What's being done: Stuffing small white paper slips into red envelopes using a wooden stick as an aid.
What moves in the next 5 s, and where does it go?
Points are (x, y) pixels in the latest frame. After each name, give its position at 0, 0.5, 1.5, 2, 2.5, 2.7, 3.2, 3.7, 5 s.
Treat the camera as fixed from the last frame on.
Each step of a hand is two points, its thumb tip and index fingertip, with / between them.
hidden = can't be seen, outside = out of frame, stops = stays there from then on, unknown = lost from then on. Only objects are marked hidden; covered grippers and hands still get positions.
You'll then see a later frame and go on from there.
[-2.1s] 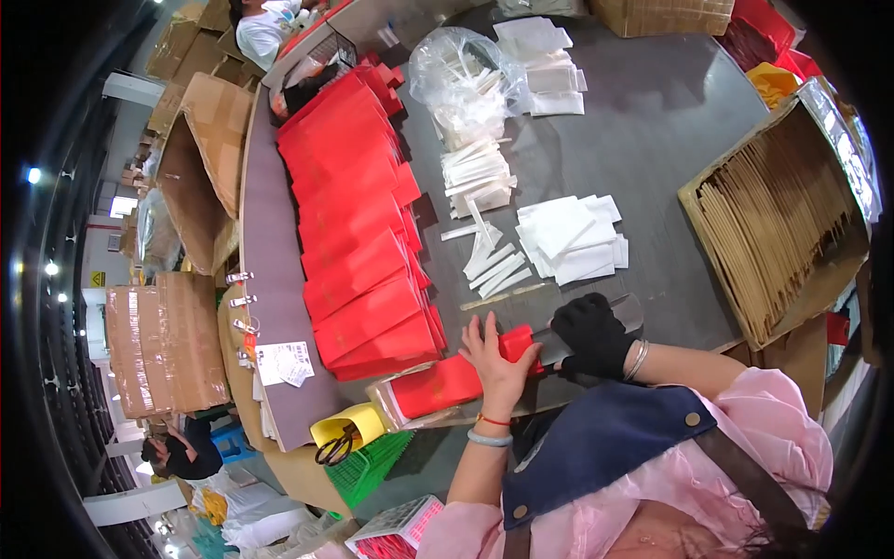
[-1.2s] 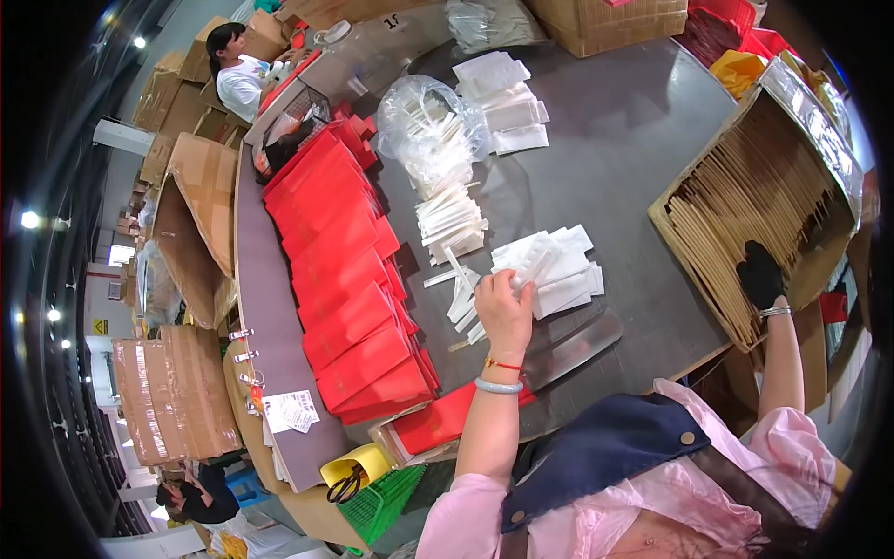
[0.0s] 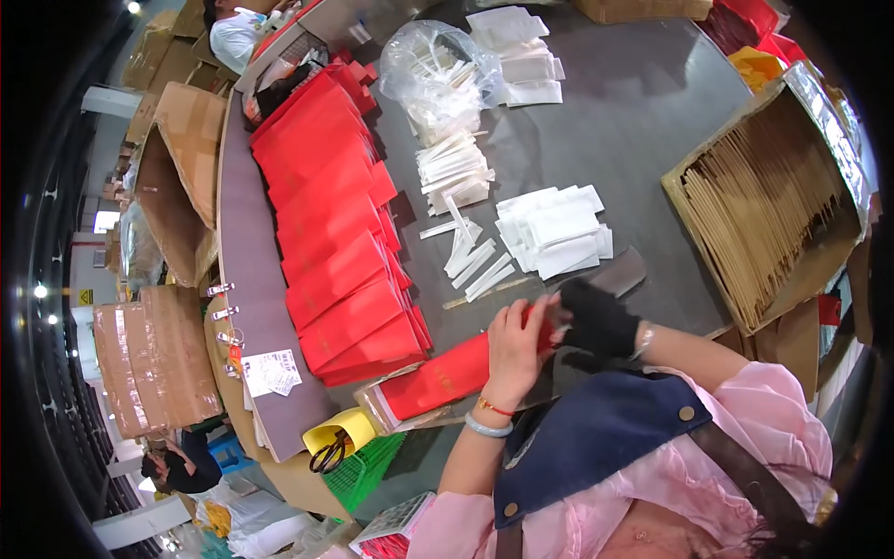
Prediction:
curved metal guide blade: (609, 282) (608, 292) (612, 301) (612, 301) (612, 301) (612, 301) (612, 301) (610, 288) (573, 319)
red paper envelope: (460, 372) (352, 328) (352, 328) (352, 328) (352, 328) (352, 328) (352, 328) hidden hidden
red paper envelope: hidden (465, 369) (465, 369) (465, 369) (465, 369) (453, 374) (458, 370) (348, 318) (348, 318)
pair of wooden chopsticks: hidden hidden hidden hidden (610, 277) (589, 313) hidden hidden hidden
white paper slip and thin packet: hidden hidden (474, 260) (559, 220) (572, 317) (568, 318) hidden hidden hidden
left hand: (549, 343)/(547, 305) (454, 317)/(421, 289) (483, 278)/(477, 277) (543, 238)/(534, 221) (558, 334)/(546, 315) (537, 349)/(519, 318) (554, 342)/(545, 301) (424, 312)/(417, 293) (524, 244)/(520, 240)
right hand: (561, 340)/(553, 310) (613, 318)/(615, 273) (735, 248)/(742, 240) (749, 255)/(753, 241) (652, 283)/(646, 270) (614, 307)/(607, 295) (566, 331)/(560, 313) (615, 309)/(621, 263) (745, 256)/(750, 245)

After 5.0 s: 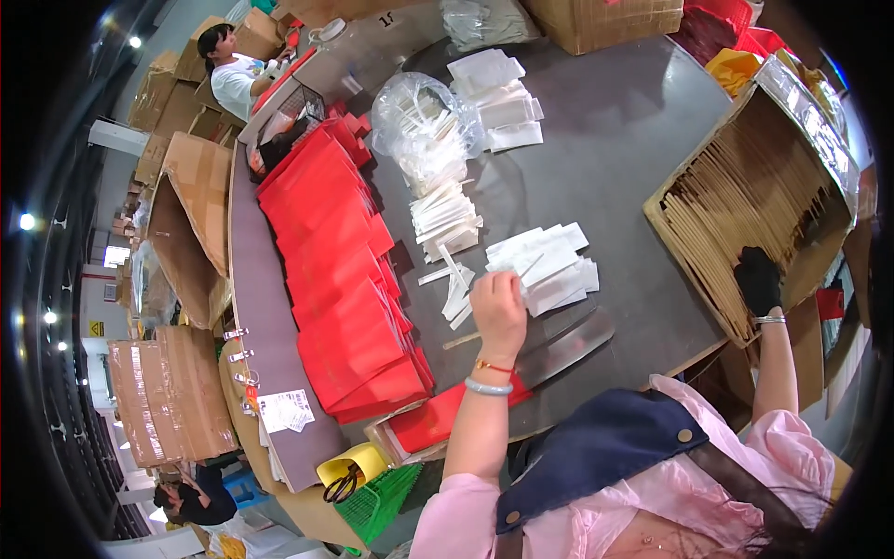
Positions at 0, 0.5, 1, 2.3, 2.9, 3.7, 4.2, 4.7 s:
curved metal guide blade: (562, 351) (562, 351) (562, 351) (595, 332) (574, 349) (575, 341) stops
red paper envelope: (454, 412) (454, 412) (454, 411) (360, 367) stops
pair of wooden chopsticks: hidden hidden hidden hidden hidden hidden (681, 253) (567, 347)
white paper slip and thin packet: (529, 268) (553, 270) (552, 357) hidden hidden hidden hidden hidden
white paper slip and thin packet: hidden hidden hidden hidden hidden (550, 290) (567, 324) (560, 354)
left hand: (515, 284)/(511, 280) (540, 298)/(526, 289) (537, 393)/(516, 358) (528, 372)/(473, 352) (529, 369)/(478, 346) (538, 307)/(528, 298) (543, 339)/(538, 333) (548, 384)/(528, 350)
right hand: (739, 265)/(743, 254) (752, 263)/(756, 251) (606, 338)/(598, 329) (603, 354)/(598, 312) (569, 383)/(561, 340) (735, 263)/(739, 252) (715, 270)/(713, 257) (595, 341)/(586, 330)

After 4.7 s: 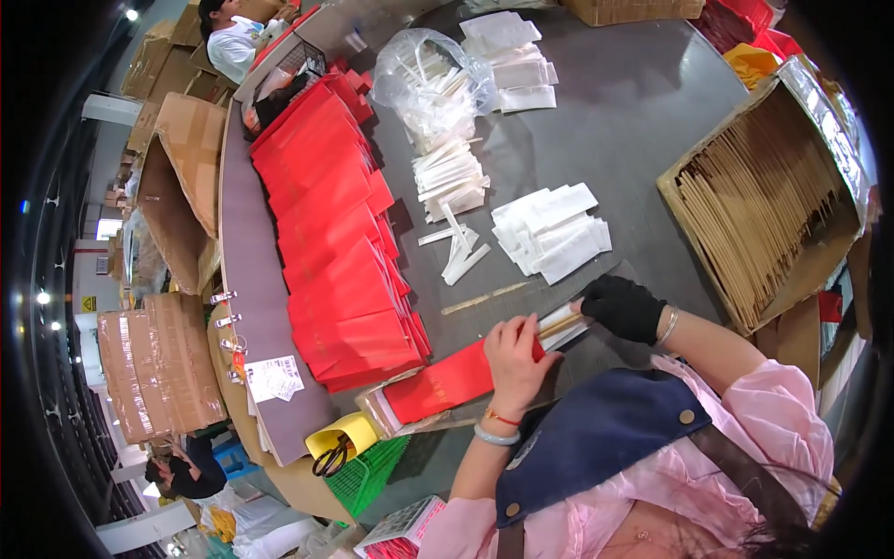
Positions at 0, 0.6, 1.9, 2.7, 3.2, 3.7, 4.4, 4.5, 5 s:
curved metal guide blade: (576, 312) (593, 309) (611, 300) (633, 309) (565, 345) (599, 338) stops
red paper envelope: (458, 376) (468, 369) (331, 355) (331, 355) (331, 355) hidden hidden hidden hidden
red paper envelope: hidden hidden (445, 405) (450, 386) stops
pair of wooden chopsticks: hidden hidden hidden hidden hidden hidden (752, 210) (711, 252) (583, 317)
white paper slip and thin packet: hidden hidden hidden hidden hidden (461, 251) (559, 246) (560, 248) (557, 329)
left hand: (547, 358)/(528, 320) (547, 349)/(555, 328) (515, 344)/(498, 320) (529, 342)/(476, 323) (527, 344)/(476, 321) (463, 270)/(458, 269) (547, 270)/(537, 266) (549, 274)/(539, 270) (535, 361)/(516, 327)
right hand: (597, 315)/(590, 303) (593, 332)/(589, 291) (768, 377)/(774, 364) (639, 320)/(636, 280) (567, 352)/(559, 312) (738, 249)/(744, 234) (738, 251)/(733, 250) (692, 265)/(687, 264) (622, 303)/(611, 295)

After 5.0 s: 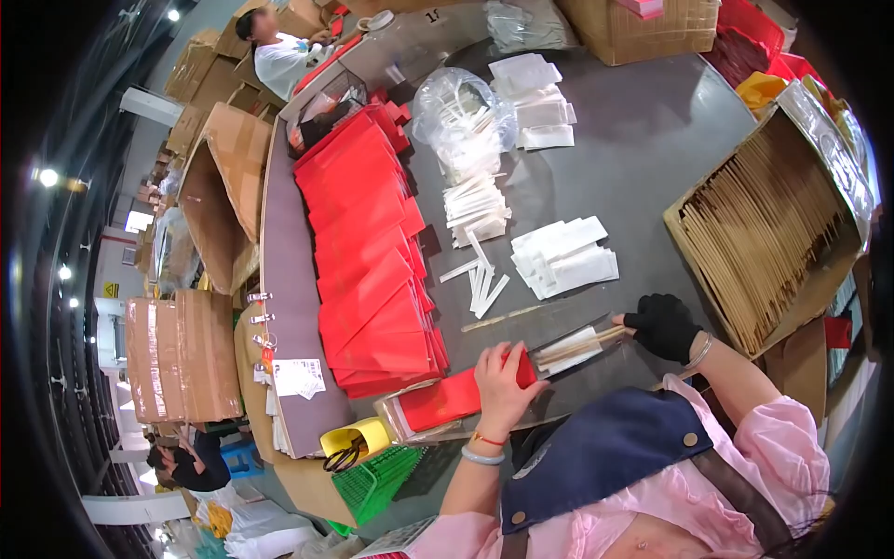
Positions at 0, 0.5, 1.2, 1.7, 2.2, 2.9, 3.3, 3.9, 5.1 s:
curved metal guide blade: (576, 349) (576, 349) (592, 332) (555, 352) (585, 332) (585, 332) (585, 332) (585, 332) (575, 338)
red paper envelope: (465, 393) (468, 391) (371, 338) (371, 338) (371, 338) (371, 338) (371, 338) (371, 338) hidden
red paper envelope: hidden hidden (460, 393) (462, 389) (463, 394) (463, 394) (464, 392) (468, 390) (373, 333)
white paper slip and thin packet: hidden hidden hidden hidden (545, 271) (579, 269) (579, 346) hidden hidden
left hand: (545, 380)/(529, 347) (559, 368)/(550, 328) (529, 360)/(483, 334) (525, 336)/(493, 313) (547, 290)/(543, 286) (565, 291)/(558, 278) (553, 366)/(543, 339) (556, 365)/(545, 327) (528, 349)/(492, 325)
right hand: (630, 329)/(620, 321) (569, 363)/(559, 339) (610, 351)/(613, 310) (566, 368)/(556, 333) (751, 281)/(756, 269) (767, 269)/(769, 261) (646, 322)/(636, 314) (567, 366)/(560, 343) (557, 380)/(545, 342)

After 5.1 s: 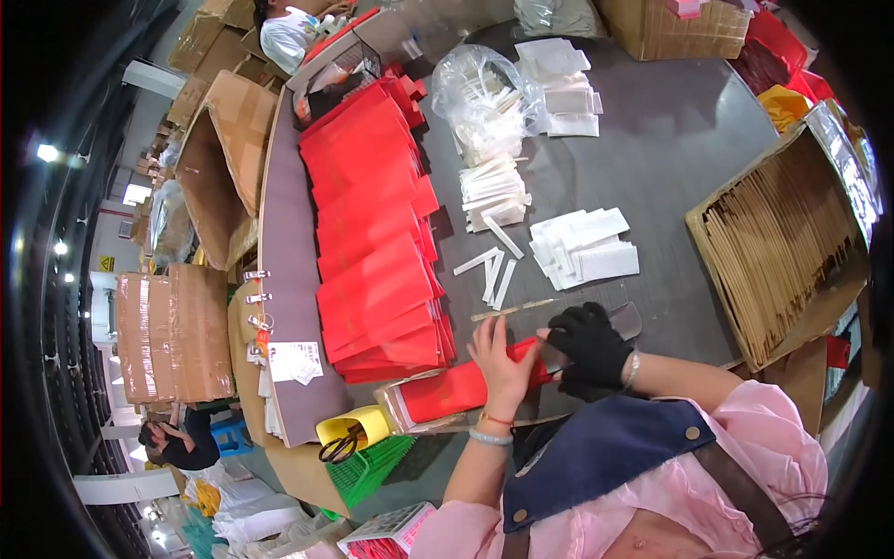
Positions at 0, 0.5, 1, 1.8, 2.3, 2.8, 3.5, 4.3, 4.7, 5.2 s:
curved metal guide blade: (590, 335) (599, 336) (599, 336) (599, 336) (599, 336) (621, 314) (604, 340) stops
red paper envelope: (468, 383) (471, 383) (471, 383) (470, 385) (480, 381) (440, 362) (374, 308) hidden hidden hidden
pair of wooden chopsticks: hidden hidden (773, 241) (605, 312) (596, 329) hidden hidden hidden hidden hidden
white paper slip and thin packet: hidden (563, 267) (599, 264) (586, 337) (588, 340) hidden hidden hidden hidden hidden
white paper slip and thin packet: hidden hidden hidden hidden hidden hidden hidden (508, 281) (580, 270) (590, 259)
left hand: (536, 343)/(500, 316) (565, 285)/(559, 281) (580, 282)/(579, 267) (563, 356)/(560, 331) (564, 373)/(553, 330) (513, 355)/(517, 347) (549, 356)/(499, 326) (504, 290)/(499, 288) (569, 281)/(565, 276) (581, 280)/(577, 267)
right hand: (565, 376)/(555, 336) (757, 287)/(763, 277) (773, 281)/(776, 273) (651, 314)/(644, 301) (619, 325)/(617, 319) (616, 345)/(614, 304) (589, 374)/(590, 331) (757, 290)/(763, 277) (754, 294)/(757, 280) (700, 281)/(696, 275)

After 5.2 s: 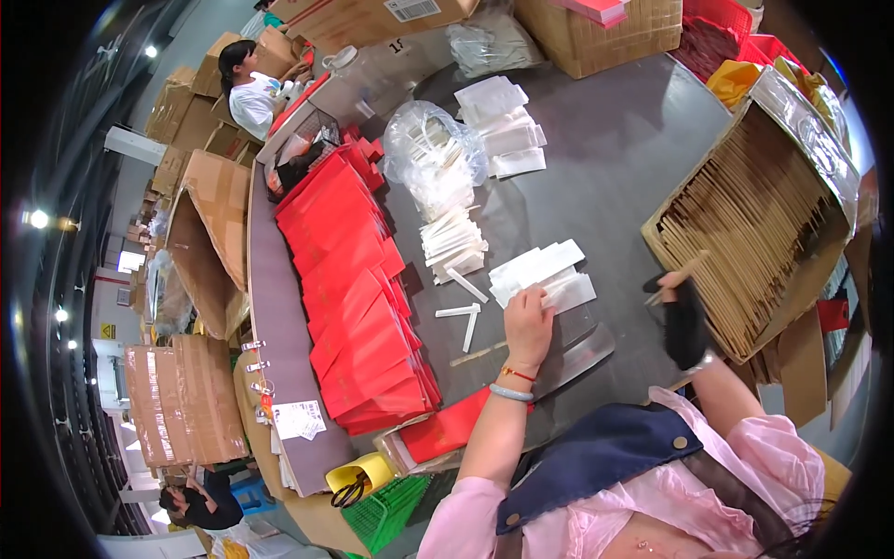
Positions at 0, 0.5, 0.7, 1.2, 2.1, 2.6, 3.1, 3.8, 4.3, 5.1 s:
curved metal guide blade: (570, 362) (570, 362) (570, 362) (574, 350) (582, 359) (566, 362) (566, 362) (566, 362) (567, 346) (578, 344)
red paper envelope: (461, 422) (460, 422) (466, 419) (470, 415) (363, 374) hidden hidden hidden hidden hidden
red paper envelope: hidden hidden hidden hidden (453, 422) (462, 421) (462, 421) (468, 416) (470, 417) (366, 371)
pair of wooden chopsticks: (677, 278) (574, 346) (569, 362) hidden hidden hidden hidden hidden hidden hidden
white paper slip and thin packet: (556, 288) (568, 364) (568, 364) (560, 368) hidden hidden hidden hidden hidden hidden
white paper slip and thin packet: hidden hidden hidden hidden hidden (474, 324) (552, 288) (566, 372) (561, 366) hidden
left hand: (551, 309)/(544, 299) (547, 390)/(529, 365) (550, 398)/(529, 367) (549, 390)/(550, 358) (535, 388)/(482, 367) (472, 339)/(468, 337) (545, 309)/(538, 298) (553, 397)/(535, 364) (551, 391)/(549, 358) (532, 392)/(484, 373)
right hand: (665, 289)/(661, 284) (622, 334)/(610, 326) (606, 349)/(600, 343) (571, 386)/(559, 349) (595, 383)/(589, 346) (685, 282)/(687, 263) (733, 277)/(736, 264) (588, 364)/(580, 358) (574, 380)/(560, 344) (598, 366)/(594, 327)

